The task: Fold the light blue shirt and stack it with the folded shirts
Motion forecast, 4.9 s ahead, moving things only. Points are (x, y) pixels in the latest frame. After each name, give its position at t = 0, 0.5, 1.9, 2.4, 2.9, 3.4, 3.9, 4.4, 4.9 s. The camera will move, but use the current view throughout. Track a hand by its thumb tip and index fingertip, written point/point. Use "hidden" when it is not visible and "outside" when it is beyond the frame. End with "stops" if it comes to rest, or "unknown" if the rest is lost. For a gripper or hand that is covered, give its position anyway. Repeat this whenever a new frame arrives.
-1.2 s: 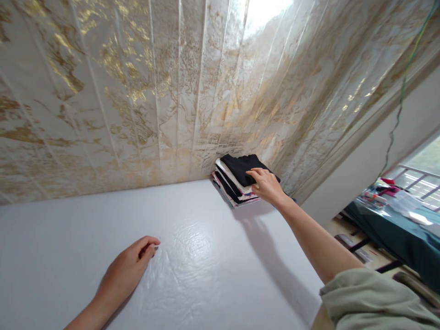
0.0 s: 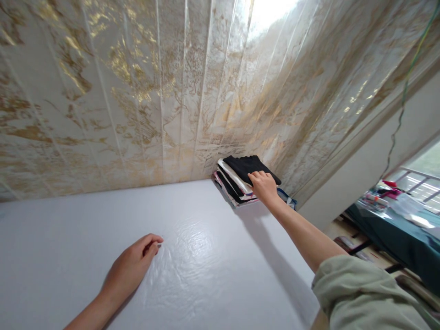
left hand: (158, 244)/(162, 244) (156, 245)/(161, 245) (158, 244)/(161, 244) (158, 245)/(161, 245) (157, 244)/(161, 246) (154, 248)/(163, 247) (143, 246)/(153, 241) (62, 234)/(70, 222) outside
right hand: (253, 184)/(249, 176) (246, 185)/(245, 181) (277, 177)/(278, 173) (260, 180)/(256, 175) (242, 159)/(252, 160) (243, 163)/(252, 164) (160, 239)/(159, 225) (157, 244)/(156, 230) (157, 243)/(155, 230)

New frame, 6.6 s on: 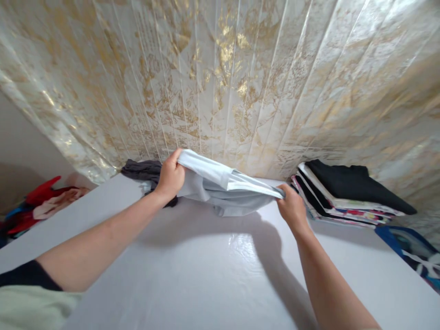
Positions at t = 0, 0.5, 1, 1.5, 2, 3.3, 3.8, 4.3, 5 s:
light blue shirt: (225, 190) (279, 140) (275, 182) (237, 234) (234, 231) (239, 235) (222, 242) stops
dark gray garment: (148, 173) (148, 173) (148, 173) (148, 173) (168, 184) (141, 190) stops
left hand: (183, 162)/(190, 159) (161, 74)/(179, 65) (182, 63)/(196, 67) (197, 165)/(197, 156) (181, 192)/(175, 179) (196, 225)/(196, 215) (169, 247)/(177, 240) (205, 205)/(209, 205) (211, 179)/(211, 180)
right hand: (279, 194)/(275, 192) outside (404, 80)/(381, 80) (264, 190)/(263, 180) (238, 232)/(236, 216) (315, 264)/(315, 251) (294, 303)/(281, 285) (259, 219)/(256, 216) (248, 184)/(253, 180)

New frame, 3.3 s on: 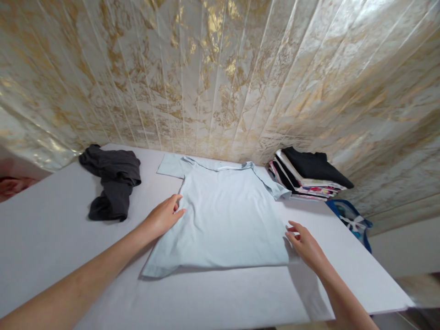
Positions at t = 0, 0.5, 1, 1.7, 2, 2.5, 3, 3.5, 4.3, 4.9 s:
light blue shirt: (223, 215) (207, 223) (206, 223) (206, 223) (206, 223) (206, 223) (206, 223) (206, 223) (206, 223) (196, 212)
left hand: (183, 209)/(181, 200) (156, 231)/(162, 225) (190, 190)/(194, 190) (195, 165)/(194, 166) (197, 166)/(194, 161) (190, 174)/(185, 167) (191, 166)/(186, 161) (190, 166)/(186, 161) (233, 226)/(240, 214) (229, 232)/(238, 217)
right hand: (285, 230)/(285, 221) (271, 259)/(260, 249) (242, 199)/(239, 197) (231, 170)/(235, 166) (229, 175)/(232, 169) (236, 199)/(239, 188) (238, 176)/(240, 170) (248, 176)/(251, 172) (256, 185)/(256, 179) (271, 181)/(269, 181)

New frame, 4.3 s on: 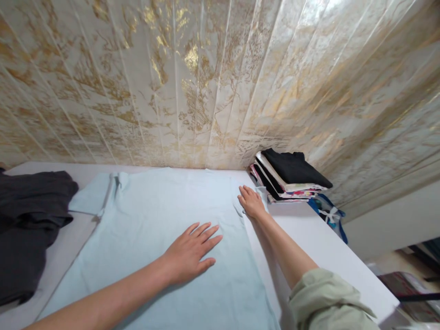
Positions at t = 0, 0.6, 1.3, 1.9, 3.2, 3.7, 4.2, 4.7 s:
light blue shirt: (172, 235) (168, 240) (156, 241) (158, 240) (157, 241) (157, 241) (169, 249) (179, 243)
left hand: (214, 261)/(223, 239) (209, 270)/(220, 246) (207, 267)/(218, 246) (207, 265)/(218, 245) (207, 264)/(218, 245) (210, 267)/(218, 246) (119, 197)/(118, 194) (106, 190)/(102, 189)
right hand: (239, 195)/(239, 187) (255, 189)/(253, 188) (236, 178)/(236, 177) (223, 209)/(223, 205) (220, 192)/(226, 183) (211, 193)/(219, 184) (211, 191)/(219, 182) (127, 217)/(133, 199)

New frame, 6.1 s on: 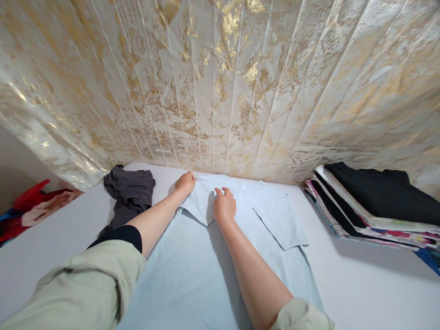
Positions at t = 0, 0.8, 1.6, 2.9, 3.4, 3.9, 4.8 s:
light blue shirt: (219, 249) (223, 258) (223, 258) (227, 272) (225, 265) (225, 265) (226, 252)
left hand: (194, 177)/(195, 179) (208, 192)/(204, 182) (215, 203)/(212, 191) (140, 322)/(151, 285) (151, 243)/(151, 244) (212, 198)/(208, 187) (270, 229)/(271, 217)
right hand: (221, 198)/(216, 189) (228, 208)/(236, 195) (257, 229)/(261, 213) outside (357, 311)/(341, 290) (259, 221)/(263, 209) (297, 226)/(300, 227)

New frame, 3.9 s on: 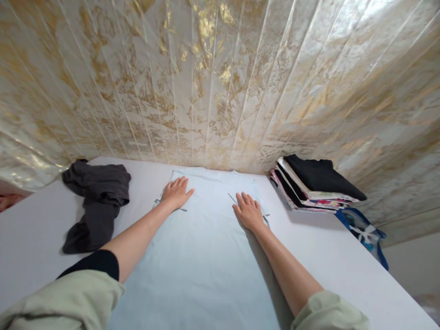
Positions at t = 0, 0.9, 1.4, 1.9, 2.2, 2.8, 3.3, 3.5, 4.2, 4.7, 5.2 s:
light blue shirt: (205, 242) (207, 237) (204, 232) (195, 232) (194, 233) (197, 240) (199, 242) (198, 244) (196, 245) (197, 246) (195, 239)
left hand: (192, 190)/(187, 180) (242, 210)/(243, 201) (234, 192)/(238, 193) (225, 183)/(228, 189) (225, 186)/(228, 185) (227, 192)/(229, 190) (227, 191)/(230, 191) (227, 191)/(230, 192) (227, 192)/(230, 193) (223, 199)/(226, 193) (222, 193)/(227, 189)
right hand: (234, 206)/(237, 196) (264, 206)/(265, 208) (256, 200)/(255, 198) (221, 197)/(220, 193) (221, 200)/(221, 197) (251, 277)/(253, 271) (243, 260)/(239, 257) (246, 273)/(241, 269) (229, 279)/(232, 292) (223, 291)/(222, 289) (236, 214)/(230, 211)

